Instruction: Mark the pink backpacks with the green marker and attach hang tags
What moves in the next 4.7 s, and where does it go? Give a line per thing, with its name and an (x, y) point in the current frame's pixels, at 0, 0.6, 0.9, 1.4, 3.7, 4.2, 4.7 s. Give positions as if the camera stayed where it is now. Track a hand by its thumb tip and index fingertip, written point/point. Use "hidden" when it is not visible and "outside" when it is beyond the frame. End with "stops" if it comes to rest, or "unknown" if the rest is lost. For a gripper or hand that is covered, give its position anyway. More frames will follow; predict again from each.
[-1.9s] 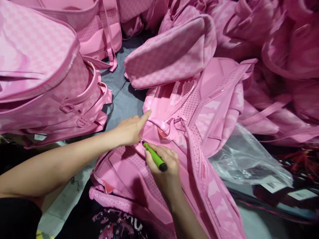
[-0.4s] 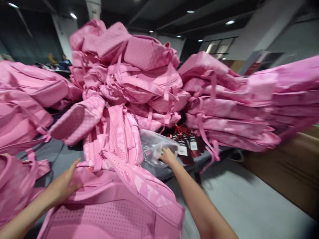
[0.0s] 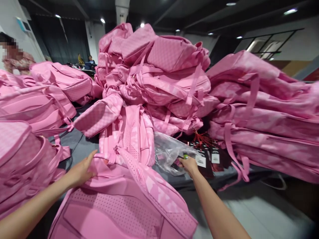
green marker: (185, 157) (188, 170) (143, 202) (111, 176) outside (55, 130) (105, 107)
pink backpack: (120, 202) (112, 218) (101, 230) (103, 225) outside outside outside
pink backpack: (99, 115) (99, 115) (99, 115) (99, 115) (99, 115) (98, 113) (110, 119)
black and pink hang tag: hidden (166, 167) (120, 197) (102, 175) hidden hidden hidden
left hand: (91, 171)/(94, 151) (97, 167)/(95, 148) (115, 199)/(119, 198) (82, 191)/(88, 184) unknown
right hand: (175, 155)/(178, 156) (171, 166)/(172, 166) (125, 196)/(121, 195) (113, 175)/(106, 177) outside (52, 124)/(46, 119) (104, 108)/(100, 107)

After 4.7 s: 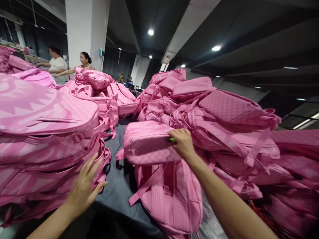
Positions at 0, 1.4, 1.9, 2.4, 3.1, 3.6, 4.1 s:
green marker: (171, 139) hidden hidden outside outside outside outside
pink backpack: (152, 143) hidden hidden (130, 228) (120, 227) (118, 228) (121, 226)

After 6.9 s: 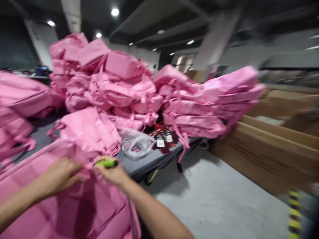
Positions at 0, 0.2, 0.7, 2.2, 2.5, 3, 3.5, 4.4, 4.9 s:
green marker: (106, 163) (126, 156) (103, 178) (95, 175) (94, 176) (92, 177) stops
pink backpack: (65, 199) (73, 207) (107, 209) (99, 199) (96, 199) (95, 200) (94, 200) (91, 203) (92, 202)
left hand: (86, 169)/(78, 175) (90, 181)/(75, 188) (88, 183)/(90, 179) (86, 173)/(85, 155) (84, 173)/(82, 155) (81, 173)/(81, 155) stops
right hand: (96, 166)/(96, 166) (112, 157)/(106, 152) (95, 180)/(90, 171) (89, 180)/(88, 179) (89, 179)/(87, 178) (85, 180)/(83, 178) stops

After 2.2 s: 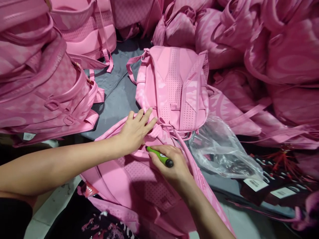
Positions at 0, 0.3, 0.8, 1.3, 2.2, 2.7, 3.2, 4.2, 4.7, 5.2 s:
green marker: (160, 157) (161, 159) (156, 156) (157, 156) (152, 153) (154, 154) (156, 157) (143, 174) (137, 160) (119, 163)
pink backpack: (150, 183) (148, 181) (147, 181) (146, 180) (140, 177) (142, 178) (145, 177) (154, 196) (147, 181) (145, 177)
left hand: (146, 139)/(156, 118) (144, 137)/(153, 116) (141, 134)/(151, 114) (139, 132)/(150, 114) (140, 133)/(149, 114) (140, 132)/(149, 114) (140, 136)/(150, 114) (115, 143)/(128, 114) (113, 139)/(115, 109) (110, 136)/(116, 110)
right hand: (151, 156)/(150, 152) (152, 156)/(150, 152) (146, 150)/(145, 146) (147, 150)/(146, 147) (146, 151)/(143, 146) (148, 150)/(146, 147) (148, 150)/(146, 146) (136, 170)/(132, 166) (131, 156)/(130, 151) (115, 160)/(109, 153)

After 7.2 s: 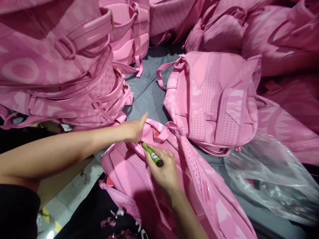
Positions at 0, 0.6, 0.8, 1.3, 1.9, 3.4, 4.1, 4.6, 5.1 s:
green marker: (153, 155) (147, 152) (151, 156) (148, 152) (151, 153) (265, 208) (158, 156) (152, 145) (154, 140)
pink backpack: (169, 186) (169, 184) (169, 184) (169, 187) (156, 185) (171, 209) (158, 190) (154, 170) (157, 178)
left hand: (137, 140)/(145, 113) (137, 137)/(146, 116) (137, 138)/(146, 117) (137, 137)/(146, 116) (137, 136)/(143, 115) (157, 167)/(159, 163) (138, 153)/(133, 136) (141, 157)/(138, 137) (141, 155)/(138, 137)
right hand: (147, 151)/(145, 145) (144, 151)/(142, 144) (145, 151)/(142, 143) (143, 152)/(140, 144) (146, 155)/(141, 148) (248, 192)/(229, 180) (163, 156)/(160, 156) (154, 149)/(148, 150) (154, 144)/(147, 145)

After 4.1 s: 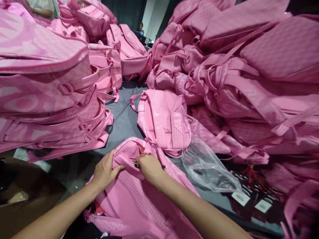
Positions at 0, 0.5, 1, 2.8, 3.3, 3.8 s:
green marker: (137, 164) (132, 155) (133, 150) (185, 169) hidden hidden
pink backpack: (140, 193) (137, 174) (139, 181) (143, 184) (148, 158) hidden
left hand: (121, 165)/(116, 151) (124, 168)/(120, 151) (124, 166)/(120, 150) (131, 162)/(125, 144) (136, 154)/(130, 138) unknown
right hand: (140, 162)/(139, 164) (134, 158)/(129, 160) (133, 154)/(128, 155) (180, 169)/(171, 160) unknown

